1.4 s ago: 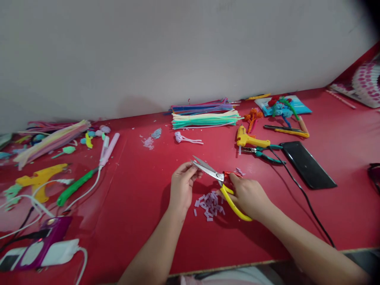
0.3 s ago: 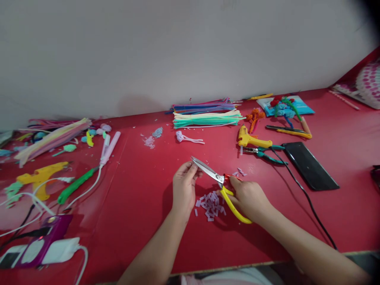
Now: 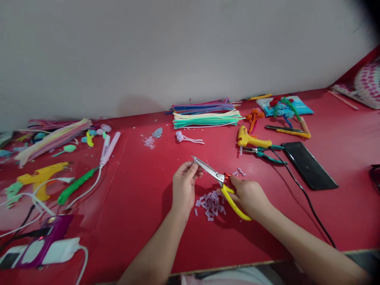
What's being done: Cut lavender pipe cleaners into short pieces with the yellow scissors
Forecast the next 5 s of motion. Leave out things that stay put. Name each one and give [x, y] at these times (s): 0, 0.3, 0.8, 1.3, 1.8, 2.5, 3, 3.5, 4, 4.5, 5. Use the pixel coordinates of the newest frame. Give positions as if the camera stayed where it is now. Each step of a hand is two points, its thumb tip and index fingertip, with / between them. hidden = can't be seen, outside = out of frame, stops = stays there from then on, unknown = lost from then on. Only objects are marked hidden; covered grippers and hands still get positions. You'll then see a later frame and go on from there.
yellow-handled scissors: [221, 181] [230, 172] [245, 160] [250, 157] [239, 163] [228, 177] [225, 178] [223, 181] [223, 181] [223, 180] [225, 174]
short lavender pipe cleaner piece: [195, 162] [207, 167] hidden hidden hidden hidden hidden hidden hidden hidden hidden
short lavender pipe cleaner piece: hidden hidden hidden hidden hidden [224, 181] [198, 161] [195, 161] [194, 161] [195, 161] [206, 166]
left hand: [196, 166]/[197, 164] [207, 172]/[207, 170] [215, 178]/[217, 179] [199, 171]/[201, 167] [216, 190]/[219, 192] [223, 187]/[225, 186] [199, 167]/[201, 166] [198, 167]/[200, 166] [197, 166]/[200, 166] [197, 167]/[200, 164] [206, 170]/[208, 169]
right hand: [224, 189]/[233, 189] [229, 178]/[235, 180] [241, 171]/[241, 172] [248, 165]/[253, 169] [243, 171]/[248, 172] [226, 184]/[231, 186] [226, 189]/[234, 183] [225, 190]/[233, 183] [225, 190]/[234, 186] [225, 189]/[235, 187] [225, 181]/[232, 182]

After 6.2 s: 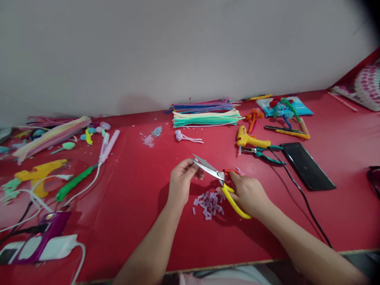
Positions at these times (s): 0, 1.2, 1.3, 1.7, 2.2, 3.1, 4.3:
yellow-handled scissors: [222, 179] [225, 173] [227, 173] [235, 172] [224, 175] [220, 181] [234, 173]
short lavender pipe cleaner piece: [195, 161] [202, 163] [207, 167] [222, 180] [197, 161] [192, 161] [217, 174]
left hand: [198, 166]/[201, 166] [201, 168]/[204, 168] [207, 171]/[210, 171] [221, 183]/[224, 185] [198, 167]/[198, 164] [195, 167]/[196, 165] [214, 176]/[217, 179]
right hand: [223, 188]/[231, 183] [224, 182]/[233, 180] [223, 179]/[230, 181] [224, 181]/[227, 182] [224, 185]/[233, 179] [220, 190]/[231, 186] [225, 179]/[226, 180]

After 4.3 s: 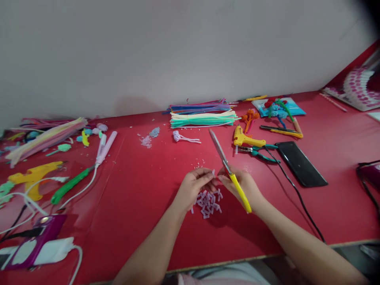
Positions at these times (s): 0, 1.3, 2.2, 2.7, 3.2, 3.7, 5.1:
yellow-handled scissors: [230, 172] [218, 181] [219, 182] [224, 171] [232, 171] [233, 171] [221, 177]
short lavender pipe cleaner piece: [214, 173] [191, 161] [190, 160] [198, 162] [219, 183] [218, 184] [197, 162]
left hand: [212, 175]/[215, 177] [193, 166]/[195, 166] [193, 166]/[194, 163] [197, 167]/[199, 166] [218, 184]/[219, 186] [217, 186]/[218, 187] [197, 168]/[198, 166]
right hand: [222, 177]/[223, 179] [219, 190]/[229, 186] [218, 190]/[230, 189] [224, 178]/[234, 175] [224, 182]/[225, 185] [226, 183]/[224, 184] [222, 186]/[231, 183]

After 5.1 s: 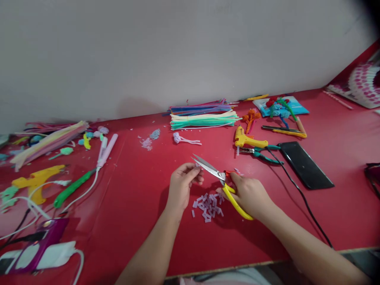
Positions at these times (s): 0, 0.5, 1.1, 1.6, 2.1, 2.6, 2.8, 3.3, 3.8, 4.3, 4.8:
yellow-handled scissors: [223, 180] [221, 184] [221, 184] [227, 175] [244, 161] [239, 164] [237, 163] [231, 168] [231, 168] [227, 181] [225, 181]
short lavender pipe cleaner piece: [197, 165] [191, 163] [190, 162] [210, 174] hidden hidden hidden hidden hidden hidden hidden
left hand: [198, 171]/[199, 169] [194, 169]/[195, 169] [194, 168]/[196, 167] [210, 178]/[211, 178] [205, 175]/[207, 176] [205, 179]/[208, 178] [218, 191]/[222, 190] [217, 196]/[224, 192] [221, 193]/[221, 193] [221, 192]/[220, 188] [220, 192]/[222, 192]
right hand: [224, 189]/[233, 186] [221, 192]/[232, 189] [222, 191]/[232, 190] [227, 180]/[230, 179] [239, 172]/[240, 175] [243, 170]/[246, 174] [240, 171]/[244, 172] [237, 176]/[240, 175] [236, 177]/[239, 177] [227, 191]/[226, 192] [224, 190]/[228, 192]

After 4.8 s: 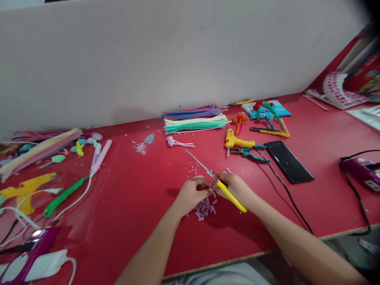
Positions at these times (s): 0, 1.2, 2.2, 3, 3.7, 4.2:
yellow-handled scissors: [216, 180] [213, 182] [213, 183] [218, 175] [221, 174] [214, 181]
short lavender pipe cleaner piece: [213, 187] [184, 164] [182, 164] [200, 172] [212, 183] [185, 165]
left hand: [211, 191]/[213, 191] [187, 170]/[188, 169] [186, 169]/[188, 170] [200, 175]/[202, 177] [213, 186]/[212, 187] [188, 170]/[189, 168]
right hand: [215, 188]/[219, 190] [214, 189]/[224, 185] [214, 189]/[224, 186] [213, 180]/[218, 182] [216, 183]/[219, 185] [214, 189]/[224, 185]

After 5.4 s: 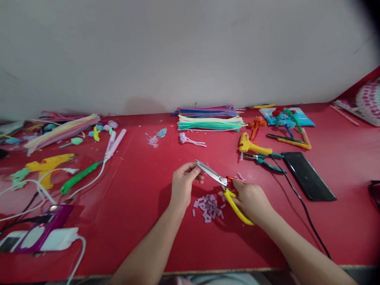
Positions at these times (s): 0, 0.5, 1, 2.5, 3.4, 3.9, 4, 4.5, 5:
yellow-handled scissors: [224, 186] [227, 182] [237, 180] [222, 185] [220, 186] [221, 186] [221, 186] [236, 178] [237, 179]
short lavender pipe cleaner piece: [197, 163] [199, 164] [223, 182] [196, 162] [194, 163] [194, 162] [194, 162] [217, 174] [225, 185]
left hand: [200, 169]/[201, 169] [201, 168]/[201, 168] [222, 184]/[225, 188] [198, 168]/[199, 166] [196, 169]/[197, 167] [196, 169]/[197, 167] [197, 169]/[197, 168] [215, 176]/[217, 179] [225, 188]/[225, 189]
right hand: [226, 192]/[236, 191] [227, 189]/[238, 189] [228, 183]/[228, 186] [222, 192]/[234, 190] [220, 193]/[232, 192] [221, 194]/[233, 193] [222, 193]/[233, 193] [229, 183]/[231, 185] [229, 186]/[231, 189]

